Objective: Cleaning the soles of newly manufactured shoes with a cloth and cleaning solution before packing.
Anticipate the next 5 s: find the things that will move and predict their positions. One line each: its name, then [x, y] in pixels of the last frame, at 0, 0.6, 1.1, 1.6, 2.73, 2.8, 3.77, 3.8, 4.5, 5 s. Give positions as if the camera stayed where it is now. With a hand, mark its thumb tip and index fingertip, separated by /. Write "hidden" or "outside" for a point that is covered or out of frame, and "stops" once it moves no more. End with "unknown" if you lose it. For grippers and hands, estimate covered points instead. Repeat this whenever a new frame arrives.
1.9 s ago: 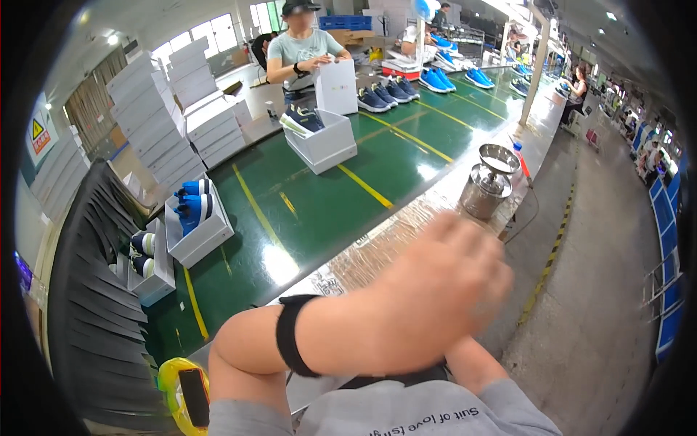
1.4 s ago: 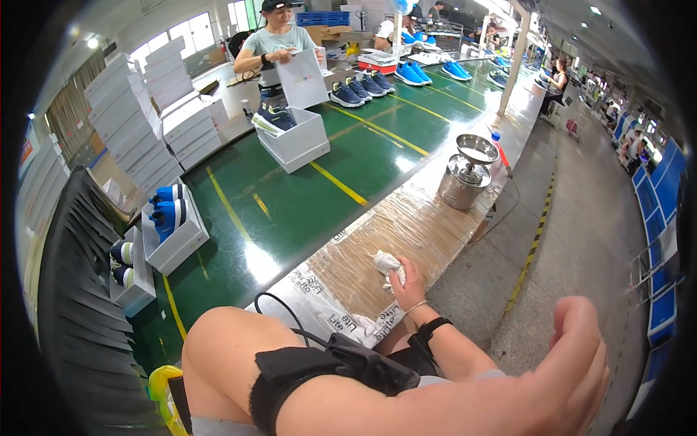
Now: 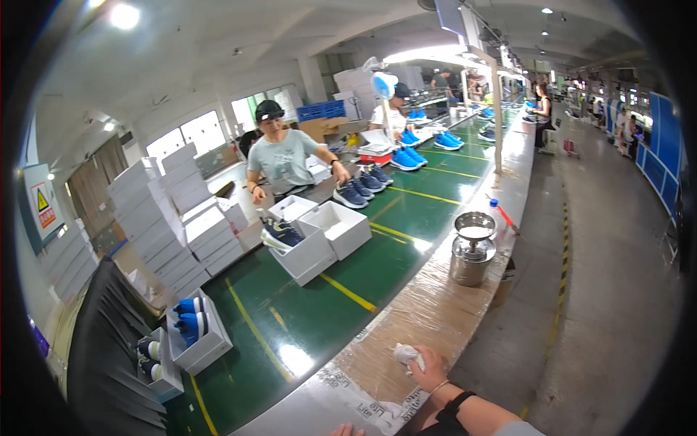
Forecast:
white shoebox: [304, 255] [304, 255] [304, 255] [304, 255] [304, 255] [304, 255] [304, 255] [304, 255] [304, 255] [281, 269]
pair of navy and lime sneakers: [281, 233] [281, 233] [281, 233] [281, 233] [281, 233] [281, 233] [281, 233] [281, 233] [281, 233] [260, 252]
left hand: outside/[358, 429] outside/[365, 427] outside/[368, 425] outside/[369, 425] outside/[369, 422] outside/[369, 422] outside/[369, 421] outside/[369, 421] [335, 391]/[331, 378] [280, 285]/[268, 263]
right hand: [410, 363]/[414, 348] [414, 360]/[419, 346] [415, 358]/[419, 345] [417, 358]/[421, 344] [415, 355]/[420, 342] [416, 355]/[420, 342] [417, 355]/[420, 342] [417, 355]/[420, 342] [417, 355]/[421, 341] [425, 363]/[429, 347]

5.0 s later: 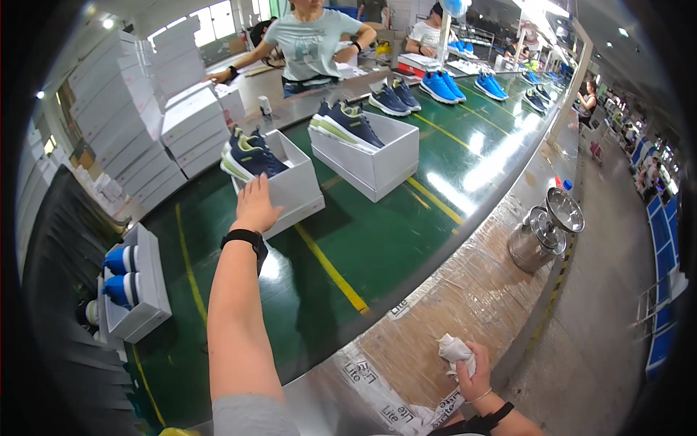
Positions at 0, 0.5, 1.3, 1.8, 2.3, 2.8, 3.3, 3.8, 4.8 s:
crumpled white cloth: [455, 352] [455, 346] [451, 349] [470, 327] [498, 349] [507, 351] [431, 303] [420, 300] [467, 354]
white shoebox: [283, 187] [272, 243] [263, 297] stops
pair of navy and lime sneakers: [253, 156] [212, 251] [260, 273] outside outside [462, 409] [447, 384] [444, 376] [433, 362]
left hand: [275, 207]/[263, 172] [293, 295]/[287, 264] [230, 282]/[221, 252] [340, 378]/[300, 347] [383, 435]/[373, 416] [345, 360]/[376, 354] [353, 377]/[380, 372] [360, 378]/[381, 371] [359, 361]/[385, 350]
right hand: [460, 364]/[469, 344] [460, 358]/[468, 340] [453, 359]/[463, 342] [482, 329]/[473, 322] [513, 347]/[496, 339] [509, 362]/[516, 343] [434, 313]/[424, 307] [422, 303]/[414, 300] [473, 365]/[468, 357]

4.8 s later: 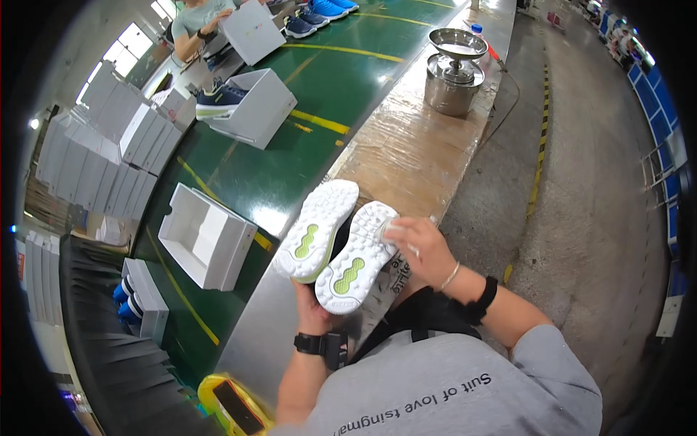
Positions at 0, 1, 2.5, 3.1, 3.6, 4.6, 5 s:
crumpled white cloth: [390, 232] [390, 238] [418, 190] [414, 193] [418, 193] [446, 140] [458, 37]
pair of navy and lime sneakers: [337, 245] [251, 221] [148, 217] stops
white shoebox: [254, 110] [254, 110] [254, 110] [227, 145] [228, 182] stops
pair of navy and lime sneakers: [222, 99] [222, 99] [222, 99] [194, 136] [209, 159] [295, 168] [354, 216]
left hand: [291, 263]/[320, 249] [197, 251]/[217, 231] [227, 197]/[215, 177] [244, 178]/[233, 151] [215, 182]/[209, 161] [234, 179]/[265, 174] [335, 277]/[327, 241]
right hand: [404, 243]/[392, 234] [404, 244]/[394, 230] [423, 194]/[425, 180] [420, 198]/[423, 185] [423, 200]/[428, 187] [450, 136]/[451, 125] [466, 40]/[460, 30]

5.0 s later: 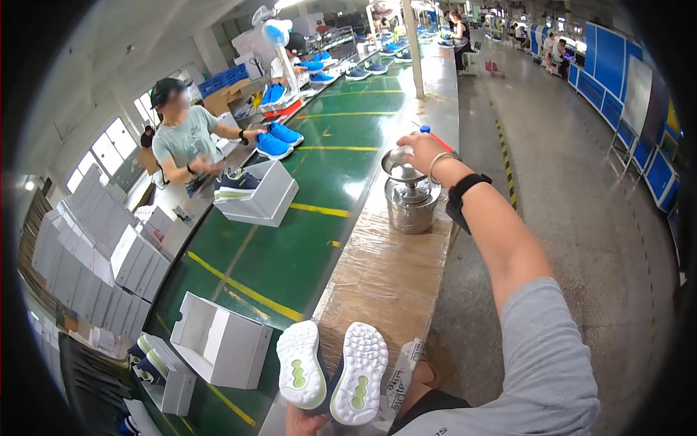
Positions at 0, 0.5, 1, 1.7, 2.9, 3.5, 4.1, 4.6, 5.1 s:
crumpled white cloth: [400, 156] [390, 195] [342, 330] [320, 398] [328, 314] [327, 371] [378, 323] [385, 329] [376, 335]
white shoebox: [221, 341] [221, 341] [221, 341] [221, 341] [221, 341] [221, 341] [221, 341] [221, 341] [193, 377]
pair of navy and lime sneakers: [331, 371] [322, 376] [328, 373] [320, 367] [337, 381] [334, 392] [168, 365] [178, 356] [168, 366]
left hand: [330, 412]/[315, 383] [289, 401]/[306, 388] [291, 389]/[314, 378] [289, 387]/[309, 373] [315, 396]/[330, 387] [308, 384]/[325, 375] [141, 358]/[151, 353] [166, 337]/[170, 334] [238, 392]/[237, 371]
right hand: [408, 157]/[400, 147] [395, 202]/[389, 184] [350, 329]/[339, 326] [346, 412]/[326, 411] [331, 314]/[324, 316] [347, 368]/[328, 371] [387, 322]/[379, 314] [392, 329]/[385, 321] [386, 334]/[379, 326]

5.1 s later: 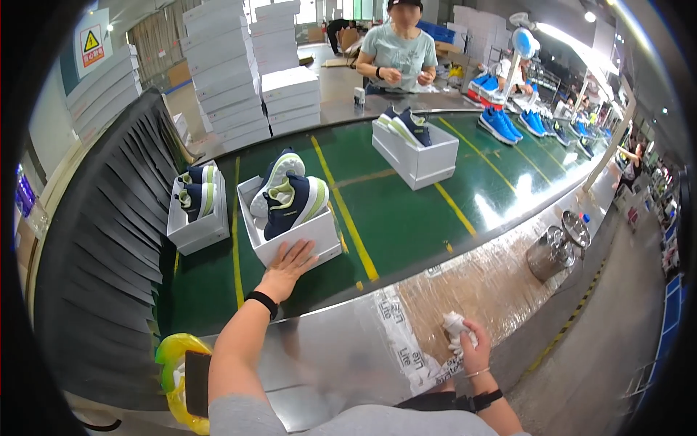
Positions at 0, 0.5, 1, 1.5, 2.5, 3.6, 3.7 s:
crumpled white cloth: [456, 328] [464, 325] [464, 309] stops
white shoebox: [291, 227] [249, 229] stops
pair of navy and lime sneakers: [289, 196] [244, 188] stops
left hand: [293, 271]/[313, 255] [360, 287]/[348, 279] [378, 317]/[358, 286] stops
right hand: [464, 334]/[465, 324] [467, 332]/[473, 319] [464, 321]/[477, 302] stops

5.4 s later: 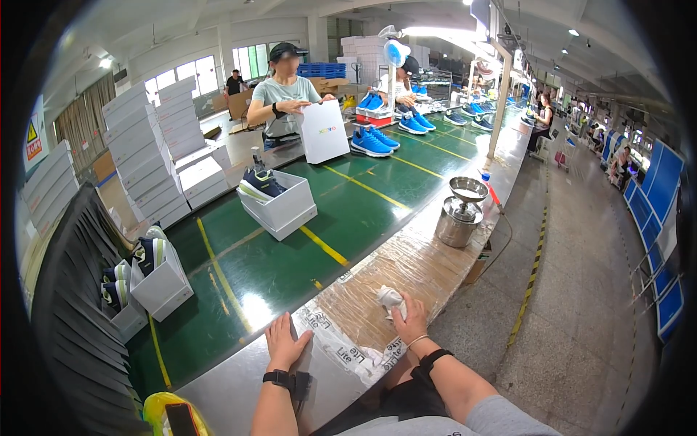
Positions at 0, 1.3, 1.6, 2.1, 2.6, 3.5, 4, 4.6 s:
crumpled white cloth: [390, 300] [390, 300] [390, 299] [390, 299] [391, 296] [399, 319] [395, 317] [391, 315]
white shoebox: [279, 206] [279, 206] [279, 206] [279, 206] [279, 206] [249, 207] [259, 232] [263, 256]
pair of navy and lime sneakers: [259, 183] [259, 183] [259, 183] [259, 183] [259, 183] [225, 177] [225, 177] [257, 185]
right hand: [394, 309]/[402, 294] [393, 310]/[402, 294] [394, 310]/[401, 294] [394, 311]/[402, 294] [396, 315]/[404, 297] [403, 329]/[409, 310] unknown

